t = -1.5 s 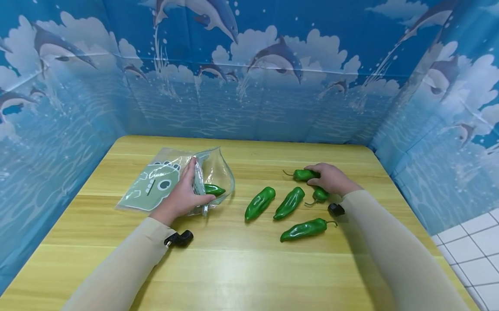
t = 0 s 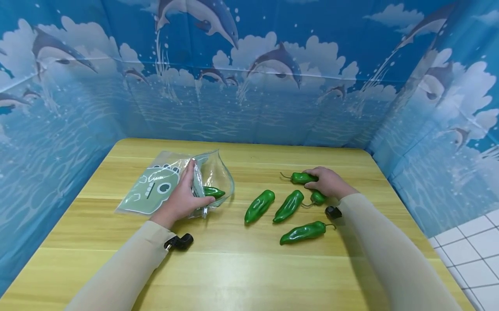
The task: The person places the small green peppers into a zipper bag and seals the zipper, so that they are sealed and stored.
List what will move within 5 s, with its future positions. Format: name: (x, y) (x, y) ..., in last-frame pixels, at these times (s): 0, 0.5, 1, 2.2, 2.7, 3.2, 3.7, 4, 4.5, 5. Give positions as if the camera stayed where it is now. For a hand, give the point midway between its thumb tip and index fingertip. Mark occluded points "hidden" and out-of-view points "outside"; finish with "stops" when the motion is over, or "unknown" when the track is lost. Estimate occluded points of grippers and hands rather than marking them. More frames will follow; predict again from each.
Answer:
green pepper: (306, 178) (305, 178) (304, 173) (253, 169) (238, 174) (228, 179) (221, 182) (218, 182) (215, 184) (213, 183)
green pepper: (260, 206) (260, 206) (260, 206) (260, 206) (260, 206) (260, 206) (260, 206) (260, 206) (260, 206) (249, 211)
right hand: (311, 178) (311, 178) (309, 172) (263, 169) (249, 174) (243, 179) (235, 183) (236, 182) (235, 184) (230, 185)

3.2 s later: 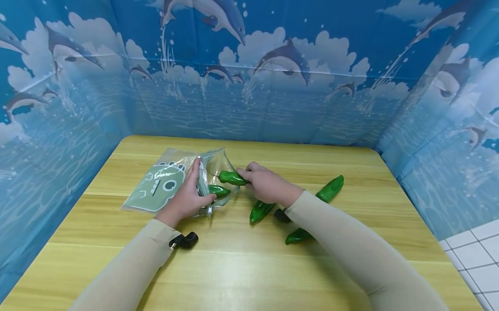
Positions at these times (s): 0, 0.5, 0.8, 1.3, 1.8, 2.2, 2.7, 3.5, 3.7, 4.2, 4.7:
green pepper: (234, 179) (227, 181) (224, 182) (221, 183) (219, 182) (217, 182) stops
green pepper: (261, 209) (261, 209) (261, 209) (261, 209) (257, 214) (254, 213) (252, 211) (250, 209) (250, 209) (263, 205) (263, 205)
right hand: (248, 178) (241, 182) (241, 181) (240, 184) (235, 184) (232, 186) (231, 185) (227, 184) (229, 183) (236, 175) (263, 168)

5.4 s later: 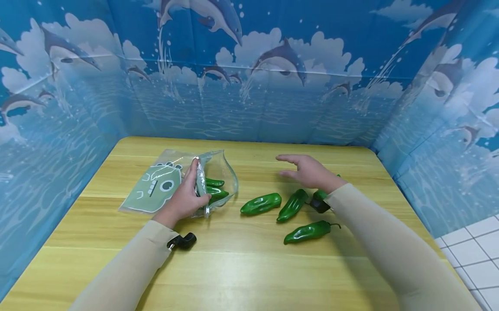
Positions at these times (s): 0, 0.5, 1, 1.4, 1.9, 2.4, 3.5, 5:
right hand: (286, 166) (302, 167) (315, 173) (322, 180) (325, 184) (328, 187) stops

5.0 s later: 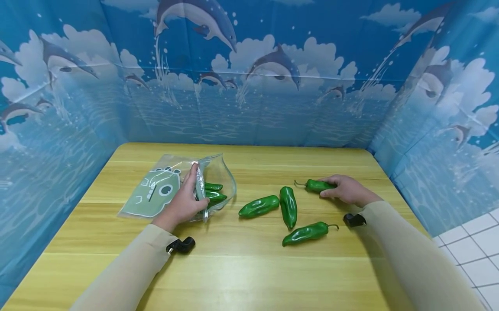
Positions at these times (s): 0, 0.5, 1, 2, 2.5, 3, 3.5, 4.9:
green pepper: (321, 187) (318, 174) (291, 163) (244, 170) (232, 174) (228, 175) (225, 176) (219, 182)
right hand: (326, 187) (324, 174) (298, 163) (255, 169) (243, 174) (239, 175) (237, 177) (234, 181)

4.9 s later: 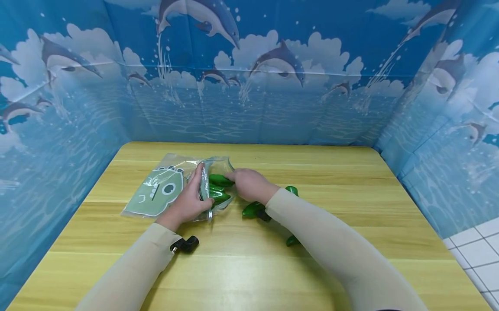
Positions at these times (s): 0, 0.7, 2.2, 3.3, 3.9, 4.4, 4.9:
green pepper: (253, 210) (251, 208) (248, 202) (247, 200) (247, 201) (253, 202) (262, 203)
right hand: (238, 180) (235, 180) (229, 179) (229, 179) (229, 179) (232, 176) (251, 168)

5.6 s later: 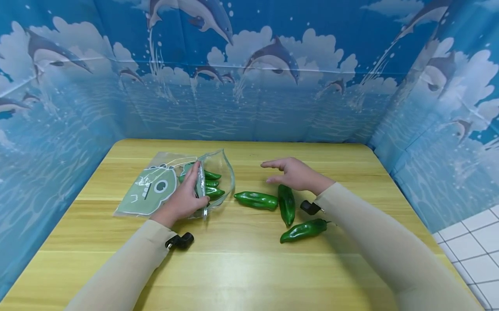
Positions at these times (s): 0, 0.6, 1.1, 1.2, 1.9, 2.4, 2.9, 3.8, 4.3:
right hand: (271, 174) (293, 189) (304, 208) (306, 211) (312, 223) stops

